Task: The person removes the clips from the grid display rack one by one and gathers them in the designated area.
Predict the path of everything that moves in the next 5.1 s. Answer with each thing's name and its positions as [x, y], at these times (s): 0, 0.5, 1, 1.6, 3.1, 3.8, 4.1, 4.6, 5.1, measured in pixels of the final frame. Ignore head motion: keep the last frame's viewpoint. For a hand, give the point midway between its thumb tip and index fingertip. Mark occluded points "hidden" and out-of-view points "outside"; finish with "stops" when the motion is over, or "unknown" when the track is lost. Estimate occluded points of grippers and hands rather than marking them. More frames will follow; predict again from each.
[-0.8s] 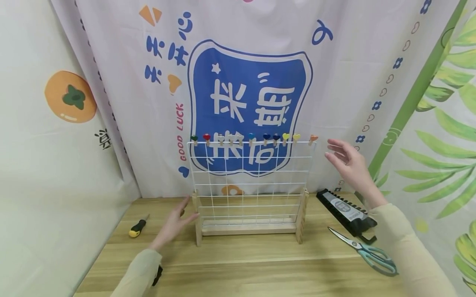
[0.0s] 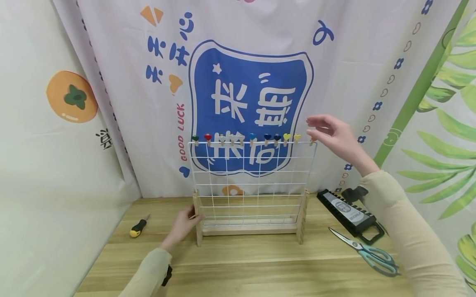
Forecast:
right hand: [301, 125] [284, 122] [259, 124] [232, 125] [187, 131] [185, 138] [186, 139] [187, 137] [188, 135]

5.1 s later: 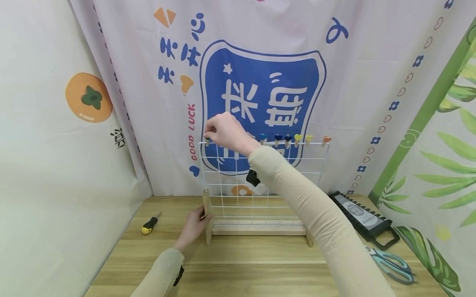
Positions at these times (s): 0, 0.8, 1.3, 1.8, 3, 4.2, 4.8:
green heart clip: [207, 139] [209, 147] [221, 184] [230, 215] [233, 264] stops
right hand: [199, 135] [203, 142] [214, 181] [223, 211] [226, 258] [226, 257] [228, 229]

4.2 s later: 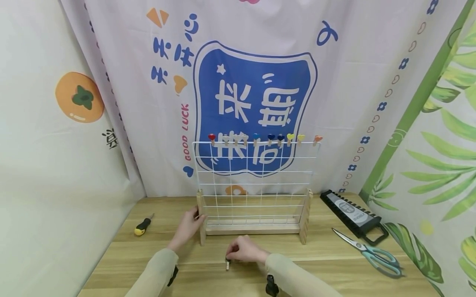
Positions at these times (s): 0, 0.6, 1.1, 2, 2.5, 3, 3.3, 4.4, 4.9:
red heart clip: [212, 139] [212, 139] [212, 139] [212, 139] [213, 139] [213, 139] [213, 135] [230, 198] [233, 229]
right hand: [220, 257] [222, 228] [217, 175] [207, 134] [204, 138] [205, 136] [205, 131] [221, 195] [226, 225]

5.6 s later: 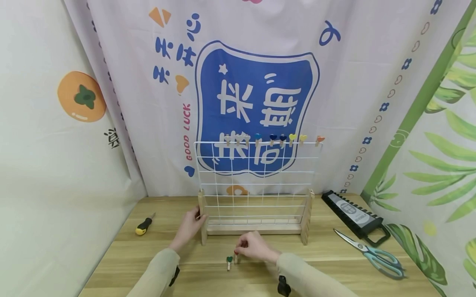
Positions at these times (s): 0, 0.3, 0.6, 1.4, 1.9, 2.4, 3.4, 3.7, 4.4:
white heart clip: [228, 139] [228, 139] [228, 139] [228, 139] [228, 139] [228, 139] [228, 140] [228, 140] [232, 165]
right hand: [229, 250] [229, 253] [228, 254] [230, 253] [230, 215] [227, 150] [220, 138] [219, 136] [224, 162]

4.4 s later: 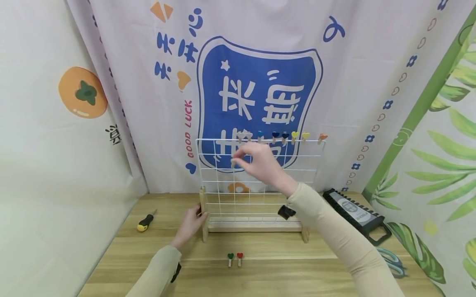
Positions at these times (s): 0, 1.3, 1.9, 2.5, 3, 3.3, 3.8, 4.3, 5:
white heart clip: [234, 163] [247, 250] [246, 257] stops
right hand: [226, 160] [240, 244] [239, 251] [240, 249] [240, 207] [240, 168] [236, 132] [232, 134] [232, 134]

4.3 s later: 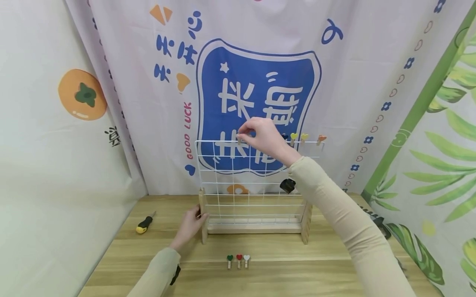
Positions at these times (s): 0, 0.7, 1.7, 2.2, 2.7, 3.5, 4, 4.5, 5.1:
white heart clip: [239, 139] [239, 138] [248, 174] [250, 226] [254, 252] [253, 260] stops
right hand: [231, 136] [231, 136] [241, 171] [243, 223] [247, 247] [246, 255] [246, 254] [249, 217] [247, 144]

